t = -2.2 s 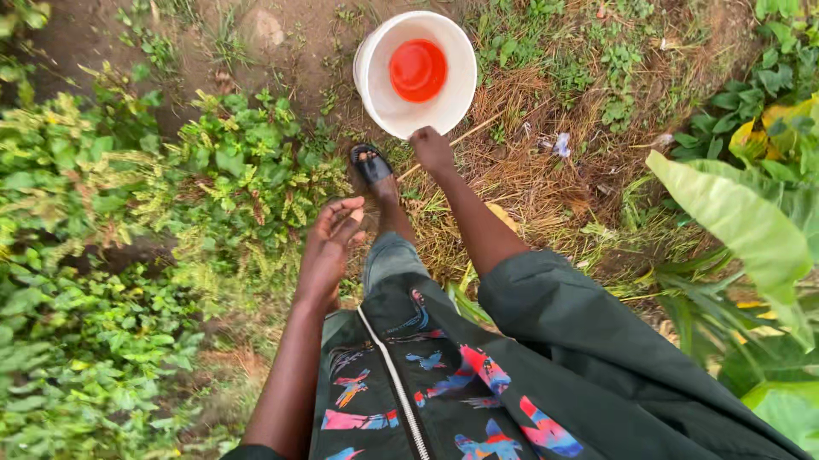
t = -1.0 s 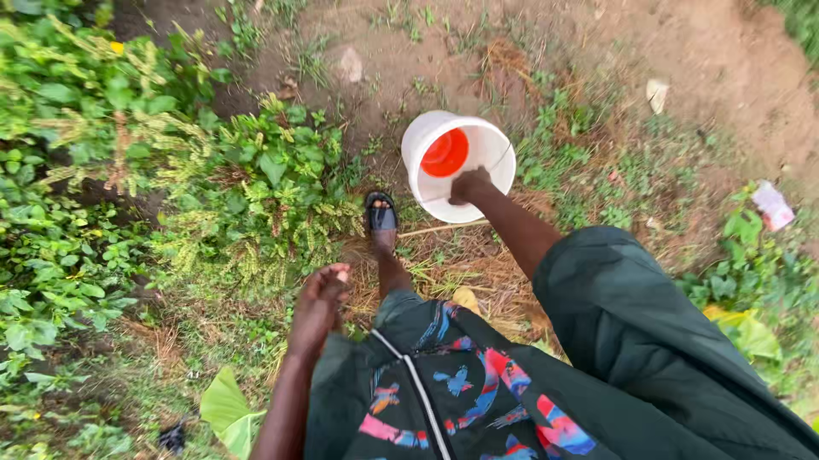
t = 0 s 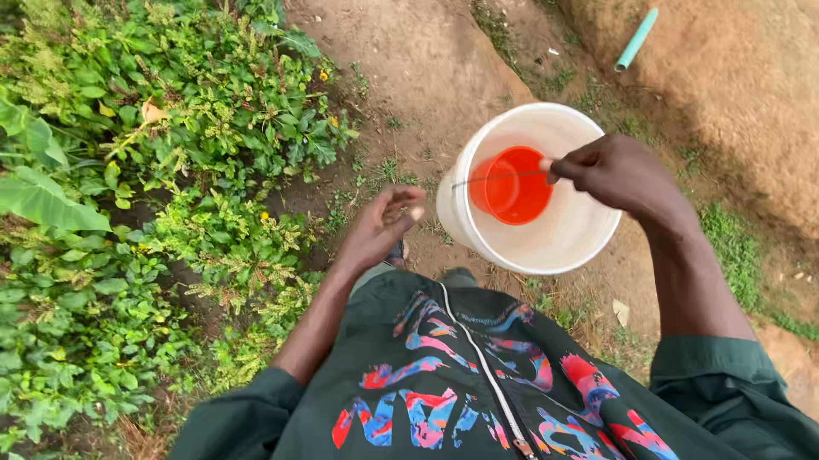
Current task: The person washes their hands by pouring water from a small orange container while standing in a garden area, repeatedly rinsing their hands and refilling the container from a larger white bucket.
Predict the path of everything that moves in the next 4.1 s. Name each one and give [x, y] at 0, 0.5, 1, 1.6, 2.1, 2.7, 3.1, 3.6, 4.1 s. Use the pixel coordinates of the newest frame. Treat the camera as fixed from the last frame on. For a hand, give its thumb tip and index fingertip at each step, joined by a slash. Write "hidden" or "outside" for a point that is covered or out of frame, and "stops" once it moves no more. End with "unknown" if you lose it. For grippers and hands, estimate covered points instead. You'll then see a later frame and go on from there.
white plastic bucket with wire handle: [531, 189] outside outside outside outside outside outside outside outside
small orange plastic container: [512, 185] [472, 20] outside outside outside outside outside outside outside
left hand: [417, 215]/[416, 194] [352, 83]/[348, 66] outside outside outside outside outside outside outside
right hand: [550, 165]/[556, 172] outside outside outside outside outside outside outside outside

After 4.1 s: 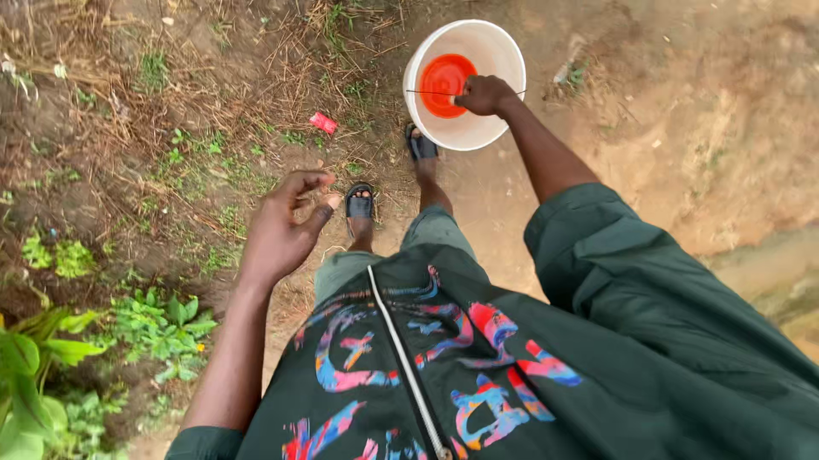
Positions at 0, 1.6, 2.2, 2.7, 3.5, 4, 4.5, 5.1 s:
white plastic bucket with wire handle: [466, 86] [484, 46] [493, 47] [477, 43] [423, 37] hidden hidden hidden
small orange plastic container: [447, 86] [470, 82] [471, 83] [472, 84] outside outside outside hidden
left hand: [339, 206]/[329, 180] [453, 74]/[463, 45] [494, 97]/[506, 57] [451, 77]/[445, 46] [213, 142]/[212, 140] outside outside outside
right hand: [452, 106]/[469, 98] [478, 72]/[476, 69] [485, 73]/[478, 74] [493, 95]/[488, 69] outside outside outside unknown

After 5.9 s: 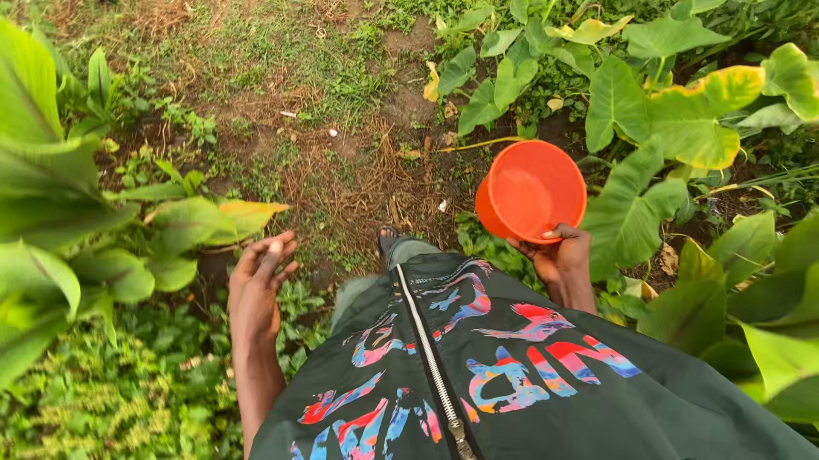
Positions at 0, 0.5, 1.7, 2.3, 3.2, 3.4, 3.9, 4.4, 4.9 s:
small orange plastic container: [532, 192] [458, 66] outside outside outside outside outside [438, 11] [430, 42]
left hand: [276, 248]/[283, 239] [268, 36]/[280, 38] outside outside outside outside outside outside/[419, 10] [414, 28]/[417, 40]
right hand: [552, 226]/[539, 217] [469, 101]/[464, 90] outside outside outside outside outside outside outside

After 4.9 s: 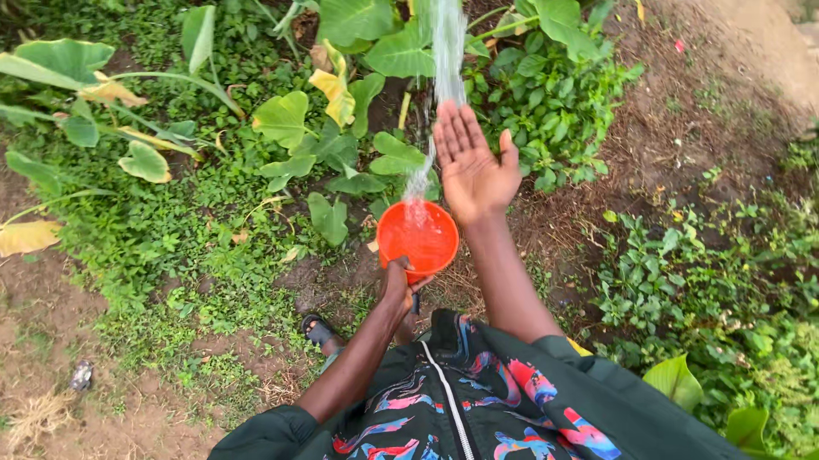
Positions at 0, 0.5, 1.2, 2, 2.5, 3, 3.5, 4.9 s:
small orange plastic container: [417, 239] [457, 239] [490, 236] [504, 231] [517, 243] [481, 235] [413, 220] [354, 235]
left hand: [409, 260]/[414, 254] [444, 256]/[450, 255] [479, 254]/[476, 251] [490, 252]/[479, 245] [499, 263]/[498, 255] [467, 255]/[463, 237] [412, 243]/[412, 238] [355, 243]/[362, 240]
right hand: [504, 142]/[466, 122] [548, 156]/[525, 129] [594, 156]/[589, 178] [564, 229]/[539, 205] [560, 238]/[549, 218] [498, 217]/[482, 209] [433, 190]/[421, 195] [350, 57]/[314, 42]

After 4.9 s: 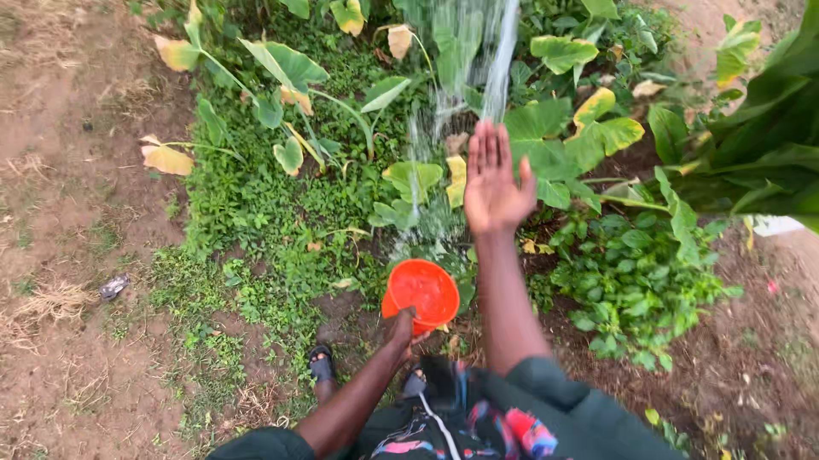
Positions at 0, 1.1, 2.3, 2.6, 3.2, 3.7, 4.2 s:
small orange plastic container: [421, 296] [430, 311] [463, 344] [465, 338] [519, 333] [627, 428] outside
left hand: [420, 305]/[424, 304] [425, 317]/[426, 316] [447, 362]/[451, 333] [452, 349]/[449, 342] [490, 325]/[486, 315] [587, 358]/[587, 361] [650, 382]/[642, 386]
right hand: [521, 167]/[502, 146] [486, 261]/[469, 244] [470, 323]/[464, 329] [489, 325]/[477, 321] [567, 358]/[551, 347] outside/[652, 449] outside

